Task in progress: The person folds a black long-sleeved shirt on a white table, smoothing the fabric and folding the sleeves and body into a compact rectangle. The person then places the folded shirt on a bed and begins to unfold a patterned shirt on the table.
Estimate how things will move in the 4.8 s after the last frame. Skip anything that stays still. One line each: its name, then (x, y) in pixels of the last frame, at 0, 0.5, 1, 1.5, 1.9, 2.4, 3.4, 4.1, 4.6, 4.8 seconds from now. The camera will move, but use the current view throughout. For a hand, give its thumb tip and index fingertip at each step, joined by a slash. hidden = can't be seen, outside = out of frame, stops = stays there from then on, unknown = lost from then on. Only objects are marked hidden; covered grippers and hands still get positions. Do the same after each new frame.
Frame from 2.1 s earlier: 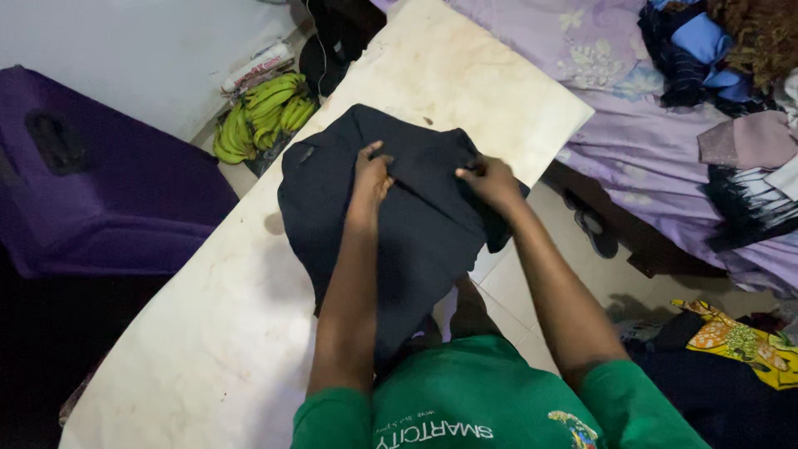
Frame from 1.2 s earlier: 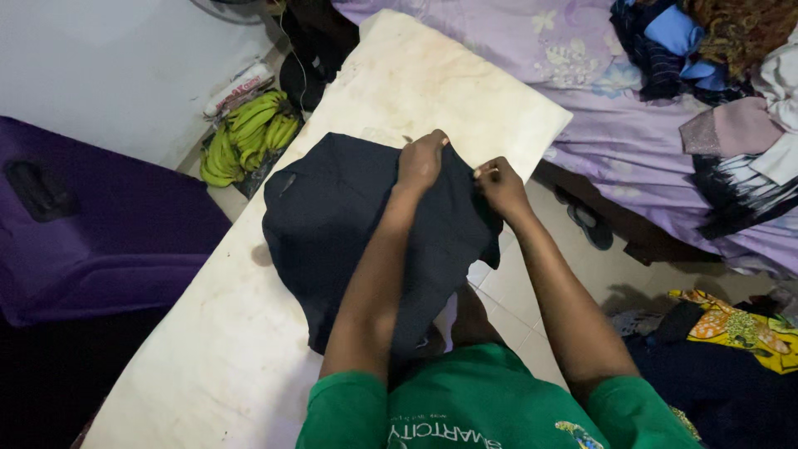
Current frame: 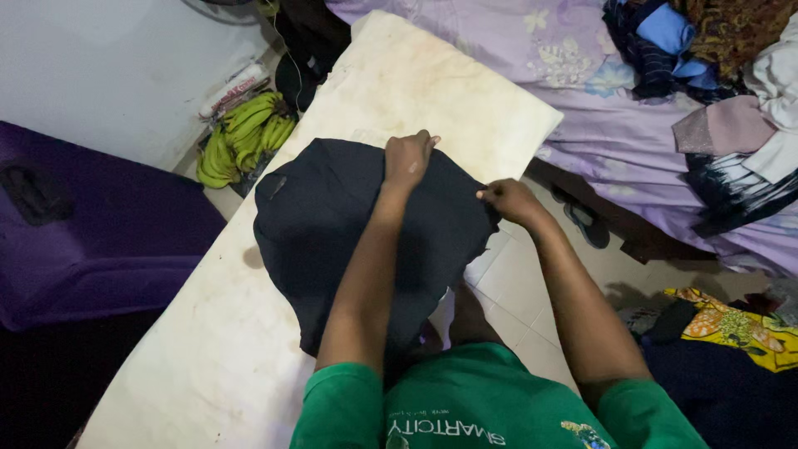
black long-sleeved shirt: (374, 237) (383, 245) (381, 250) (389, 260) (364, 284) (351, 278) (355, 274) (355, 270) (368, 256) (376, 268)
left hand: (439, 138)/(424, 147) (396, 156)/(382, 129) (366, 167)/(365, 145) (336, 174)/(342, 173) (289, 200)/(295, 191) (259, 233)/(263, 222) (312, 312)/(302, 305) (322, 276)/(282, 264) (331, 246)/(305, 240) (329, 244)/(305, 235)
right hand: (476, 196)/(487, 206) (429, 217)/(444, 178) (449, 204)/(459, 175) (474, 219)/(485, 204) (422, 287)/(426, 281) (371, 359)/(364, 352) (356, 363)/(353, 354) (334, 345)/(349, 305) (362, 281)/(370, 258) (371, 223)/(380, 197)

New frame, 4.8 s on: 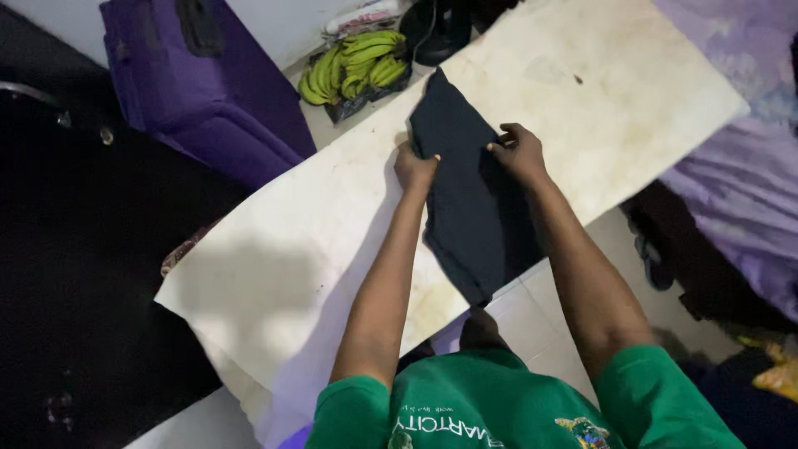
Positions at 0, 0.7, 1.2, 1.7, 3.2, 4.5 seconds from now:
black long-sleeved shirt: (474, 193) (459, 198) (450, 197) (459, 194) (457, 195) (468, 217)
left hand: (438, 157)/(417, 142) (427, 233)/(407, 235) (416, 226)/(410, 231) (418, 221)/(410, 225) (450, 246)/(441, 211) (430, 167)/(408, 143)
right hand: (488, 146)/(503, 125) (442, 223)/(442, 222) (427, 270)/(432, 259) (444, 277)/(442, 271) (437, 297)/(444, 292) (452, 132)/(455, 122)

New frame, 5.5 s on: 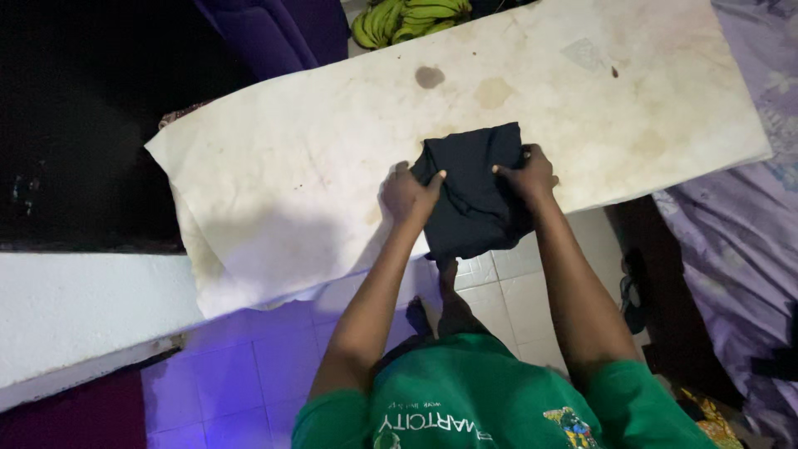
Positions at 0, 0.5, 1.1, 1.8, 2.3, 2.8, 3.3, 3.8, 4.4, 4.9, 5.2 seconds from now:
black long-sleeved shirt: (474, 190) (484, 169) (475, 165) (480, 178) (478, 172) (480, 175) (484, 181) (481, 171) (474, 159) (474, 151) (474, 147)
left hand: (442, 176)/(406, 166) (444, 130)/(432, 112) (470, 99)/(463, 69) (452, 87)/(422, 70) (445, 89)/(436, 73) (436, 159)/(447, 149) (435, 129)/(406, 113) (444, 100)/(427, 74) (484, 180)/(485, 131) (468, 232)/(473, 198) (469, 219)/(474, 194)
right hand: (494, 171)/(525, 149) (515, 120)/(517, 101) (483, 97)/(498, 59) (506, 81)/(531, 42) (523, 80)/(525, 71) (529, 151)/(527, 143) (526, 117)/(548, 103) (515, 83)/(531, 64) (487, 144)/(499, 103) (474, 236)/(480, 186) (490, 228)/(481, 197)

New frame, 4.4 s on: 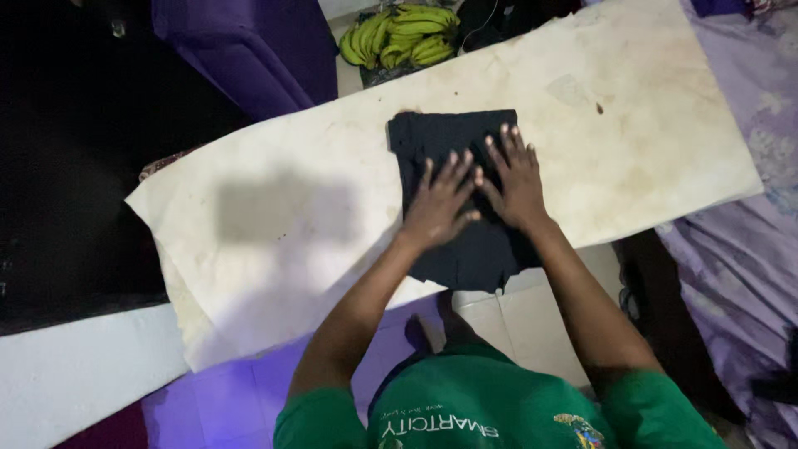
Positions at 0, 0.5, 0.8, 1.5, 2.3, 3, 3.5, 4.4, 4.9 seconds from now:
black long-sleeved shirt: (468, 197) (467, 188) (468, 182) (465, 171) (468, 188) (461, 173) (463, 173) (516, 194) (686, 222)
left hand: (478, 217)/(477, 169) (465, 268)/(469, 233) (465, 254)/(469, 229) (464, 204)/(453, 177) (439, 182)/(436, 171) (462, 170)/(453, 138) (448, 164)/(432, 141) (479, 170)/(470, 158) (652, 183)/(639, 168)
right hand: (480, 181)/(490, 141) (471, 273)/(475, 223) (486, 262)/(477, 231) (500, 191)/(502, 170) (494, 177)/(496, 169) (457, 166)/(475, 133) (482, 152)/(491, 132) (567, 171)/(566, 169) (758, 217)/(749, 212)

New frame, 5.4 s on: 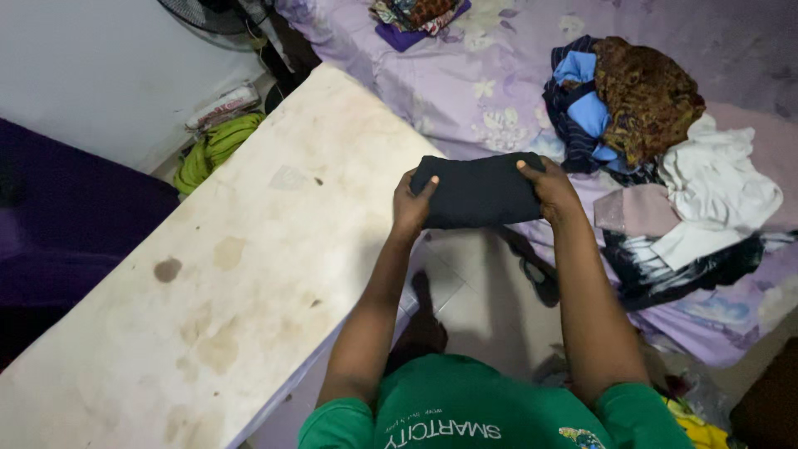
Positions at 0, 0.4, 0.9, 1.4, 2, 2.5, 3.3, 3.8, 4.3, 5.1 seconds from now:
black long-sleeved shirt: (480, 191) (488, 129) (469, 45) outside outside (444, 10) outside outside (443, 0) (443, 0)
left hand: (437, 180)/(426, 171) (448, 120)/(435, 115) (434, 52)/(418, 50) outside outside (435, 2)/(396, 21) outside outside (470, 10)/outside (570, 104)/(565, 74)
right hand: (520, 163)/(519, 160) (521, 101)/(523, 101) (492, 14)/(493, 17) outside outside (453, 2)/outside outside outside (468, 15)/outside (568, 109)/(589, 84)

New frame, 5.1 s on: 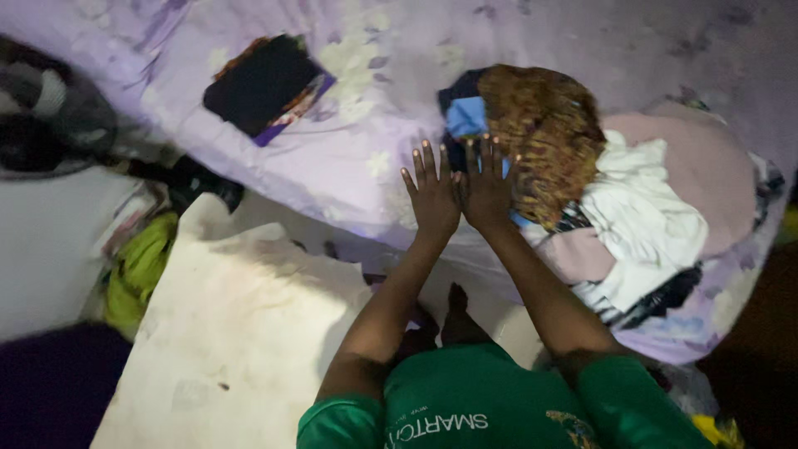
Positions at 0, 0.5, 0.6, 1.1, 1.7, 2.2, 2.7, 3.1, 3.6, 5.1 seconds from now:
yellow and purple patterned shirt: (542, 137) (546, 124) (551, 120) (583, 106) (620, 127) (668, 159) (551, 240) (513, 303) outside outside
left hand: (459, 176)/(442, 146) (524, 203)/(525, 163) (540, 191)/(537, 150) (585, 142)/(591, 112) (538, 188)/(525, 158) (587, 192)/(597, 170) (534, 253)/(519, 223) (512, 328)/(500, 306) outside outside
right hand: (460, 176)/(472, 143) (543, 188)/(547, 167) (554, 177)/(554, 169) (597, 173)/(636, 118) (684, 135)/(691, 120) (725, 183)/(719, 162) (568, 236)/(560, 221) (530, 282)/(527, 265) (402, 435)/(387, 423) outside

